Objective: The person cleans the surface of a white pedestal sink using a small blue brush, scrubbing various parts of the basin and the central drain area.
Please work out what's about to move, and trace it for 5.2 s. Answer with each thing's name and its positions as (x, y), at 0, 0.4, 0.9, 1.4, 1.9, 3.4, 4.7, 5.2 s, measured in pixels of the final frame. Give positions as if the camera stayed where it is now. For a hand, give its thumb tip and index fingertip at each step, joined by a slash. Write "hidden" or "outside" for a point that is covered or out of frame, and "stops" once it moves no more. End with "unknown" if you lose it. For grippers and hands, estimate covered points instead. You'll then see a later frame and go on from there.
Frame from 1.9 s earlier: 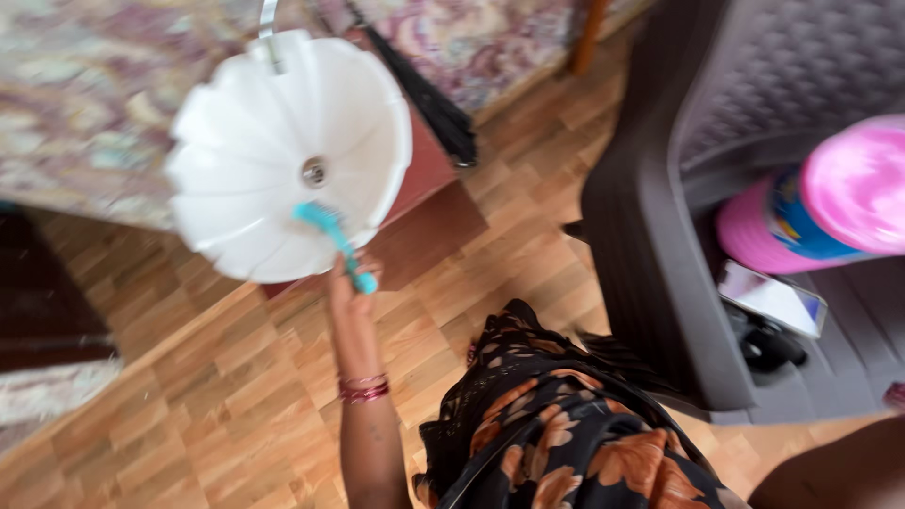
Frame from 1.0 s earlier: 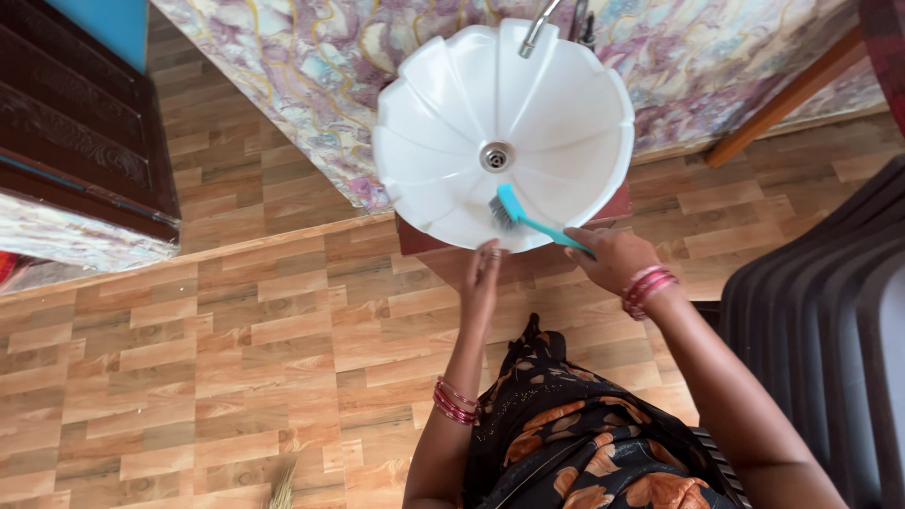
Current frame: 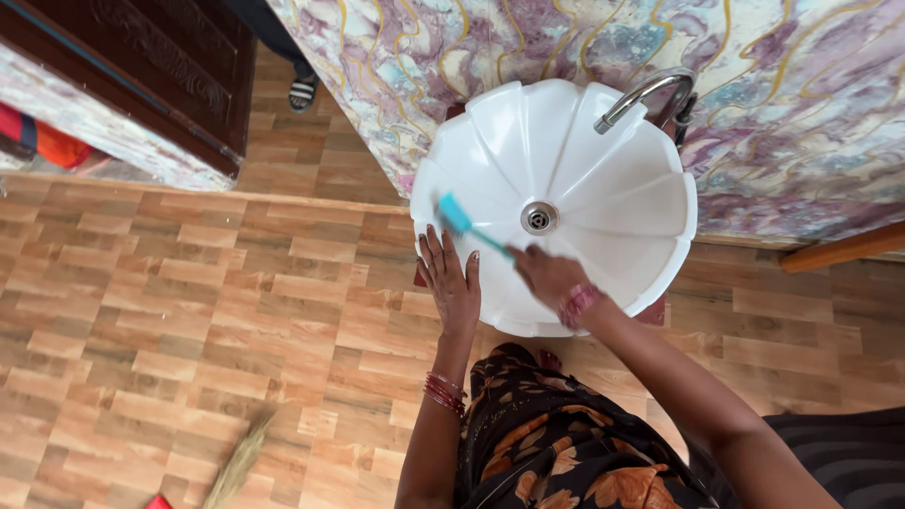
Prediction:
small blue scrub brush: (481, 236) (477, 232) (614, 200) (584, 286) (527, 297) (598, 206) (494, 203) (473, 211)
left hand: (475, 255)/(442, 230) (479, 253)/(439, 231) (474, 250)/(440, 225) (480, 255)/(456, 221) (466, 240)/(450, 209) (472, 254)/(455, 222) (444, 253)/(428, 229) (427, 251)/(412, 229)
right hand: (520, 261)/(513, 242) (529, 253)/(519, 232) (642, 236)/(633, 211) (611, 339)/(619, 322) (586, 336)/(595, 317) (618, 248)/(612, 222) (527, 232)/(523, 209) (505, 245)/(503, 223)

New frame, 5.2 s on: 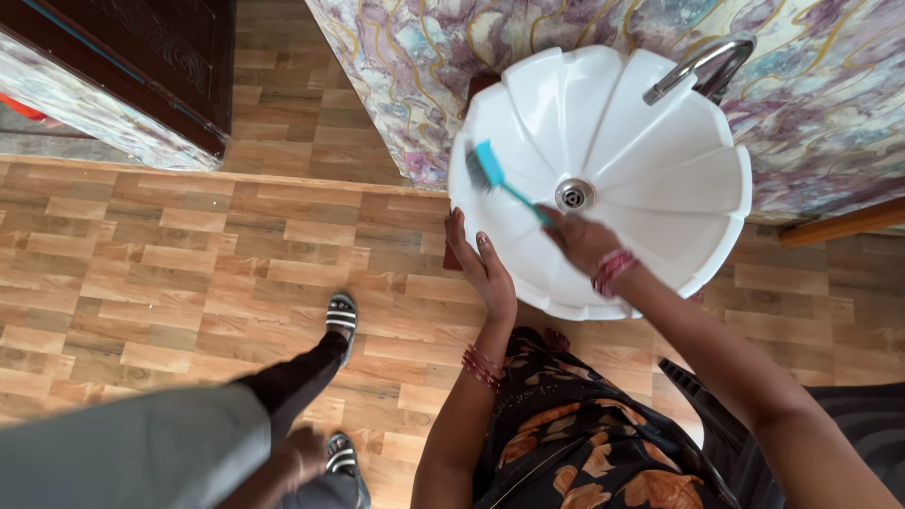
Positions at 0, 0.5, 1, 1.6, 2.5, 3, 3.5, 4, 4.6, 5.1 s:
small blue scrub brush: (512, 191) (561, 228) (630, 242) (576, 294) (674, 247) (647, 229) (641, 201) (658, 208) (563, 221) (569, 234)
left hand: (480, 236)/(459, 213) (473, 234)/(453, 212) (518, 225)/(497, 198) (531, 227)/(510, 199) (531, 222)/(509, 199) (527, 228)/(504, 209) (526, 228)/(500, 213) (525, 229)/(500, 222) (519, 227)/(499, 216) (519, 227)/(498, 210)
right hand: (549, 226)/(544, 203) (584, 264)/(579, 242) (645, 293)/(639, 262) (633, 347)/(621, 311) (738, 278)/(704, 250) (698, 233)/(668, 221) (696, 214)/(664, 192) (703, 225)/(675, 204) (606, 246)/(588, 233) (615, 264)/(597, 250)

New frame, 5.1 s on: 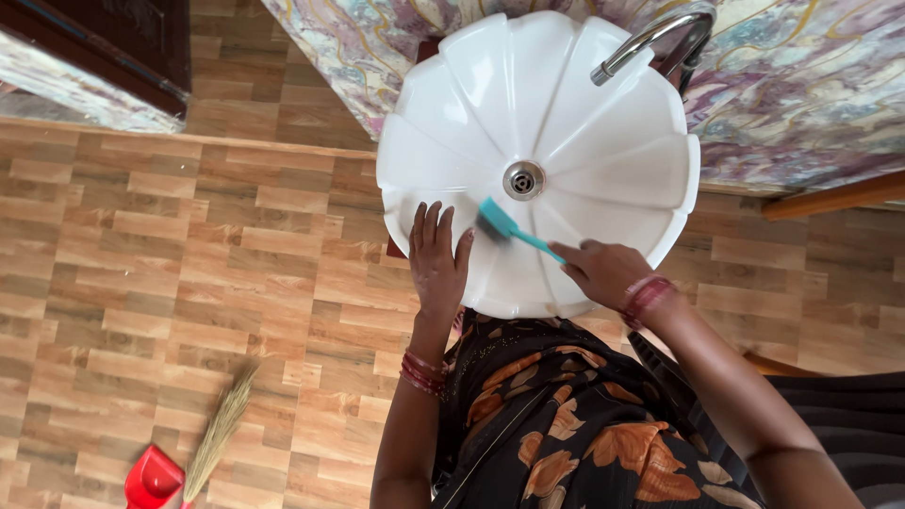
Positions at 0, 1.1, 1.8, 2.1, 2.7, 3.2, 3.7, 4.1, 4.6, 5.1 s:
small blue scrub brush: (525, 238) (464, 179) (546, 126) (527, 157) (580, 148) (642, 153) (638, 197) (658, 216) (662, 251) (581, 265)
left hand: (470, 231)/(449, 210) (449, 228)/(413, 193) (453, 228)/(412, 193) (453, 227)/(414, 192) (456, 224)/(418, 190) (469, 230)/(421, 196) (479, 239)/(433, 205) (473, 229)/(428, 201) (464, 223)/(417, 204) (464, 225)/(422, 207)
right hand: (568, 273)/(554, 255) (504, 223)/(498, 193) (574, 177)/(565, 144) (564, 196)/(554, 167) (601, 196)/(588, 169) (660, 212)/(650, 179) (661, 257)/(645, 214) (698, 259)/(690, 238) (716, 282)/(692, 257) (631, 285)/(612, 262)

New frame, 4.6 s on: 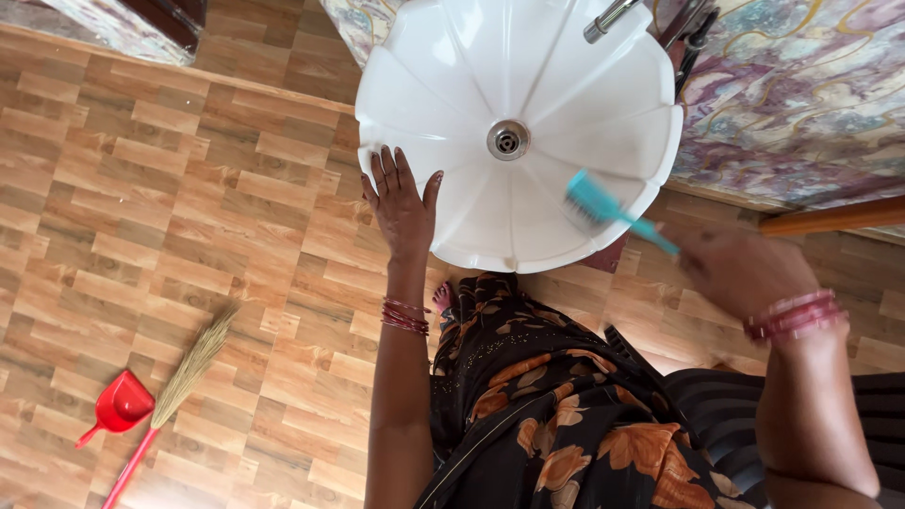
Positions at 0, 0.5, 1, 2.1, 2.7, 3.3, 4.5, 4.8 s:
small blue scrub brush: (629, 221) (548, 228) (509, 239) (491, 200) (494, 162) (451, 154) (465, 157) (485, 151)
left hand: (439, 175)/(394, 150) (438, 176)/(398, 153) (438, 180)/(409, 153) (426, 179)/(408, 151) (443, 183)/(415, 149) (477, 199)/(472, 178) (471, 194)/(465, 175) (480, 195)/(477, 185)
right hand: (677, 256)/(658, 230) (594, 251)/(580, 229) (558, 262)/(542, 243) (523, 233)/(520, 210) (506, 207)/(507, 181) (476, 228)/(474, 190) (462, 205)/(465, 183) (477, 192)/(474, 178)

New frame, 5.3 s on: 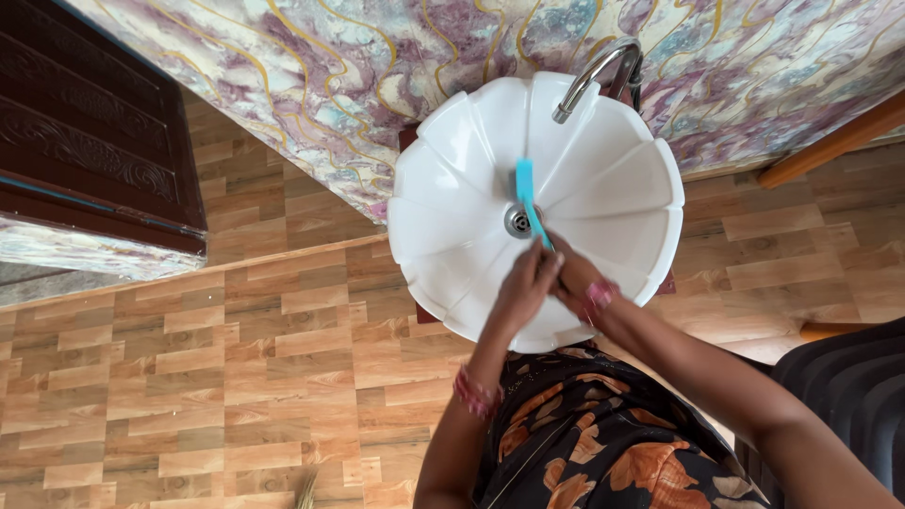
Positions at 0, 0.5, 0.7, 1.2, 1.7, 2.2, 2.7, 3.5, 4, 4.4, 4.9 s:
small blue scrub brush: (532, 212) (578, 207) (583, 212) (616, 232) (634, 237) (630, 252) (623, 265) (588, 252) (565, 270) (559, 268) (551, 255)
left hand: (555, 259)/(546, 246) (581, 261)/(562, 238) (578, 272)/(567, 242) (597, 299)/(589, 252) (618, 290)/(612, 256) (619, 302)/(615, 269) (621, 315)/(612, 285) (611, 329)/(611, 304) (611, 324)/(610, 296) (583, 326)/(584, 308) (578, 324)/(570, 307)
right hand: (549, 246)/(538, 231) (580, 253)/(556, 247) (587, 247)/(558, 250) (596, 256)/(569, 259) (610, 260)/(596, 270) (601, 271)/(592, 284) (614, 283)/(588, 303) (581, 296)/(566, 283) (579, 301)/(563, 285) (569, 299)/(550, 281) (556, 293)/(542, 281)

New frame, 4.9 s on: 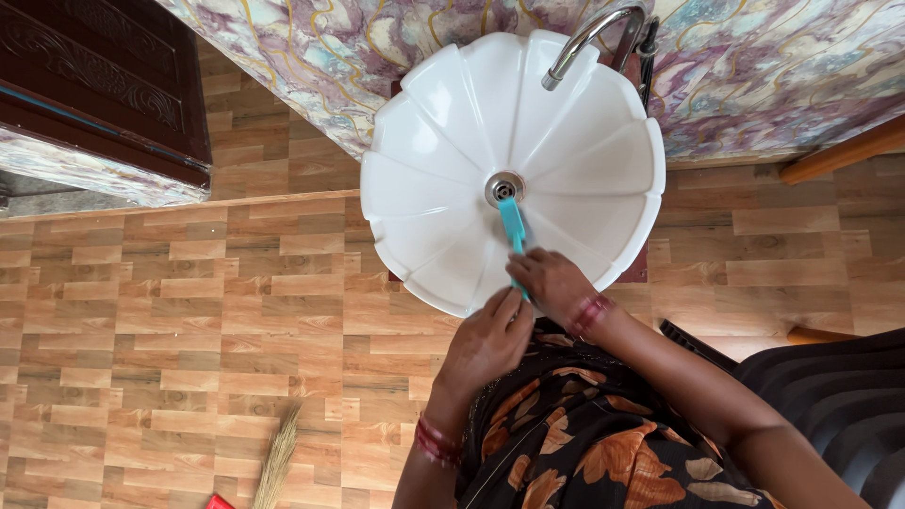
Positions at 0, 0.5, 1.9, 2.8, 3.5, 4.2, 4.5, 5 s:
small blue scrub brush: (518, 246) (513, 245) (457, 260) (390, 269) (458, 209) (368, 195) (421, 193) (420, 196)
left hand: (530, 323)/(524, 305) (523, 325)/(523, 304) (483, 350)/(475, 326) (380, 418)/(384, 396) (402, 290)/(389, 241) (347, 231)/(338, 210) (369, 215)/(363, 193) (386, 227)/(377, 211)
right hand: (522, 285)/(509, 270) (514, 295)/(501, 266) (459, 289)/(451, 271) (401, 281)/(383, 272) (437, 228)/(444, 216) (371, 223)/(361, 194) (397, 210)/(397, 193) (408, 219)/(402, 203)

